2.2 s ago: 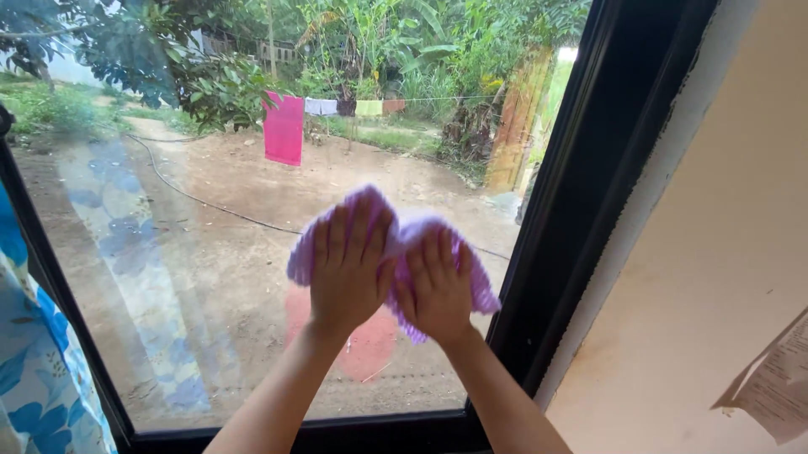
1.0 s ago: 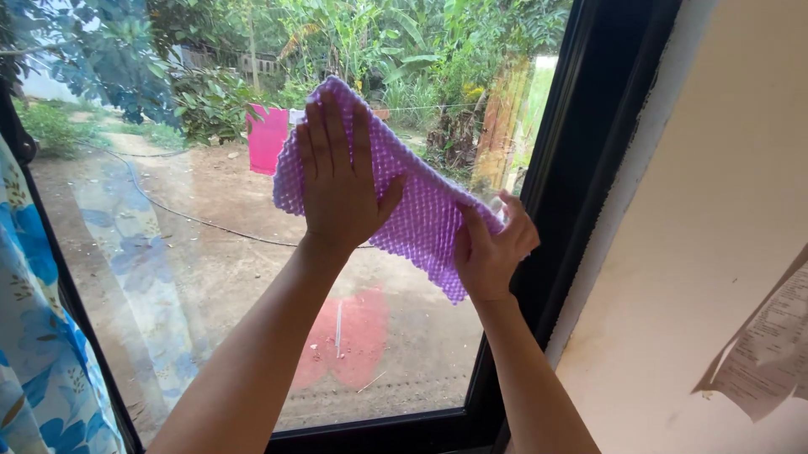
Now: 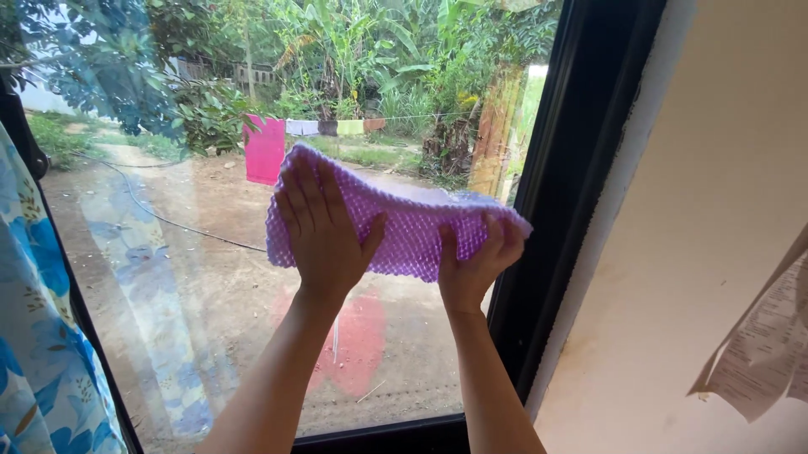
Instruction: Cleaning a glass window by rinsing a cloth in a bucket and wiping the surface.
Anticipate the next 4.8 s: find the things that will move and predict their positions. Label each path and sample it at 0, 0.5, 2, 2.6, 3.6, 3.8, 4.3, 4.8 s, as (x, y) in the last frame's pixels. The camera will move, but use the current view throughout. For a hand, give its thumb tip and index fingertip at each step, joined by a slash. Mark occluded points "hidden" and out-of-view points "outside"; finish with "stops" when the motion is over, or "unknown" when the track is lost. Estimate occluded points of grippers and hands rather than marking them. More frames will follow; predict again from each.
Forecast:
purple knitted cloth: (391, 230) (403, 123) (263, 161) (262, 266) (173, 406) (170, 349) (190, 301) (287, 321)
left hand: (385, 212)/(319, 166) (402, 97)/(340, 18) (250, 138)/(185, 61) (254, 266)/(238, 213) (190, 413)/(141, 369) (186, 353)/(126, 310) (195, 302)/(135, 256) (282, 326)/(258, 281)
right hand: (447, 228)/(493, 214) (442, 111)/(481, 59) (289, 146)/(299, 86) (277, 258)/(276, 217) (189, 421)/(179, 387) (197, 359)/(185, 323) (210, 301)/(217, 258) (309, 323)/(327, 277)

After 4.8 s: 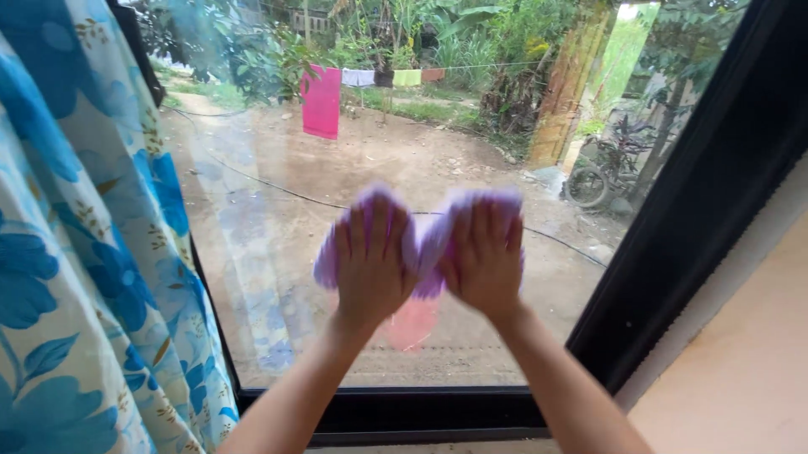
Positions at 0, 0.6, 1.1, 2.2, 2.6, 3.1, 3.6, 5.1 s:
purple knitted cloth: (423, 250) (474, 216) (460, 315) (501, 313) (513, 166) (457, 312) (517, 154) (480, 235)
left hand: (419, 254)/(398, 210) (478, 214)/(460, 163) (460, 321)/(456, 286) (497, 321)/(503, 289) (513, 158)/(488, 94) (457, 317)/(449, 278) (520, 145)/(491, 87) (486, 242)/(456, 183)
right hand: (441, 254)/(462, 210) (484, 232)/(514, 189) (466, 330)/(479, 293) (503, 325)/(526, 291) (533, 168)/(588, 117) (461, 328)/(481, 291) (529, 156)/(565, 109) (488, 241)/(519, 200)

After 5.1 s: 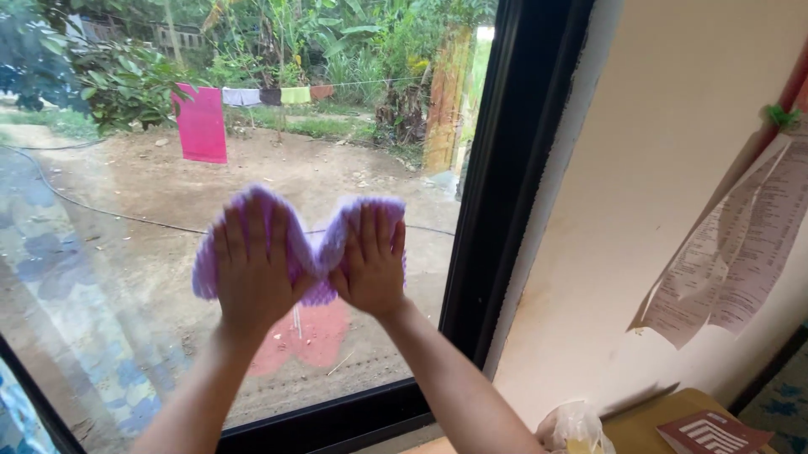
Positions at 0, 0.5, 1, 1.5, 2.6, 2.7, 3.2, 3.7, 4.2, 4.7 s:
purple knitted cloth: (316, 259) (268, 186) (298, 278) (354, 191) (232, 206) (222, 258) (154, 288) (71, 247) (252, 250) (82, 242)
left hand: (322, 265)/(276, 206) (258, 173)/(170, 116) (312, 289)/(258, 240) (349, 181)/(287, 121) (209, 188)/(125, 117) (211, 244)/(144, 181) (157, 290)/(108, 234) (60, 246)/outside (246, 248)/(207, 191) (80, 245)/outside
right hand: (329, 264)/(353, 216) (301, 187)/(330, 129) (317, 278)/(312, 235) (379, 190)/(416, 142) (260, 203)/(291, 144) (244, 250)/(268, 191) (171, 292)/(176, 244) (105, 239)/(114, 189) (267, 256)/(294, 201) (97, 229)/(101, 170)

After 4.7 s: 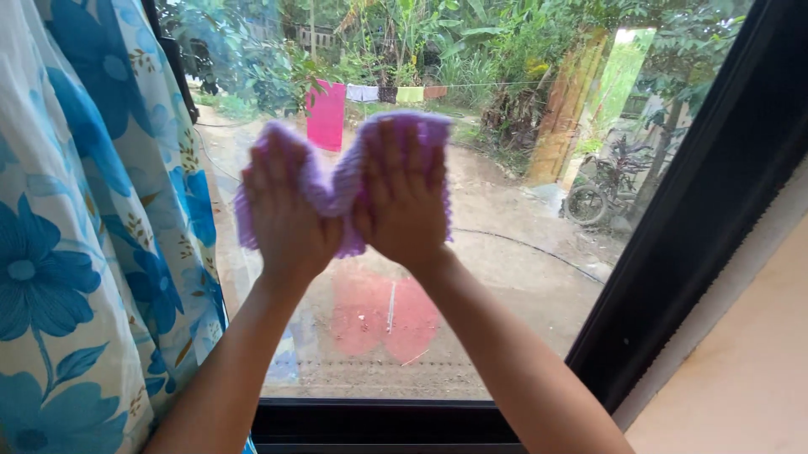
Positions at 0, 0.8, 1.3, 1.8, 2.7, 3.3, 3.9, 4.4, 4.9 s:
purple knitted cloth: (345, 198) (480, 173) (432, 169) (350, 155) (462, 134) (376, 134) (548, 132) (359, 115) (490, 100)
left hand: (340, 200)/(294, 149) (473, 161)/(443, 93) (424, 164)/(404, 99) (348, 151)/(278, 89) (458, 125)/(399, 43) (371, 124)/(280, 54) (562, 124)/(514, 30) (364, 103)/(290, 25) (500, 78)/outside
right hand: (359, 189)/(372, 140) (495, 177)/(533, 118) (453, 164)/(490, 107) (370, 155)/(381, 97) (488, 131)/(539, 67) (399, 135)/(413, 60) (569, 136)/(635, 75) (381, 107)/(400, 36) (519, 109)/(547, 41)

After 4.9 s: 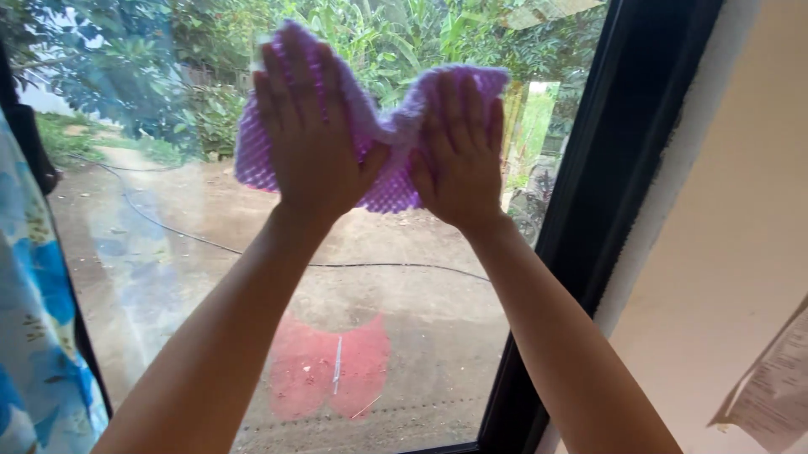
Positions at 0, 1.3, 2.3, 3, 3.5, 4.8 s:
purple knitted cloth: (385, 141) (346, 137) (286, 116) (444, 78) (306, 68) (313, 60)
left hand: (389, 122)/(314, 45) (363, 117)/(261, 32) (283, 91)/(171, 20) (459, 56)/outside (277, 20)/outside (301, 32)/outside
right hand: (413, 148)/(431, 89) (364, 146)/(391, 74) (298, 129)/(296, 56) (465, 106)/(501, 37) (328, 76)/outside (330, 72)/outside

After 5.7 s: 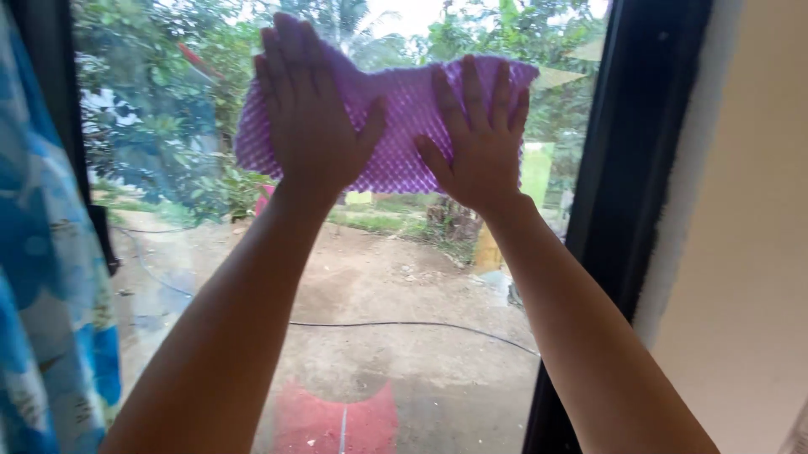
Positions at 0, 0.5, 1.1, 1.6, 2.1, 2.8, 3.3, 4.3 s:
purple knitted cloth: (391, 124) (325, 91) (464, 74) (324, 64) (436, 90) (320, 105) (367, 130) (299, 167)
left hand: (383, 95)/(306, 28) (304, 50)/outside (462, 36)/outside (310, 31)/outside (426, 63)/(357, 4) (307, 88)/(227, 16) (362, 105)/(289, 29) (288, 132)/(186, 58)
right hand: (415, 137)/(440, 70) (355, 104)/(367, 27) (490, 86)/(520, 21) (346, 70)/outside (460, 102)/(480, 37) (339, 108)/(357, 32) (393, 143)/(406, 74) (331, 187)/(334, 119)

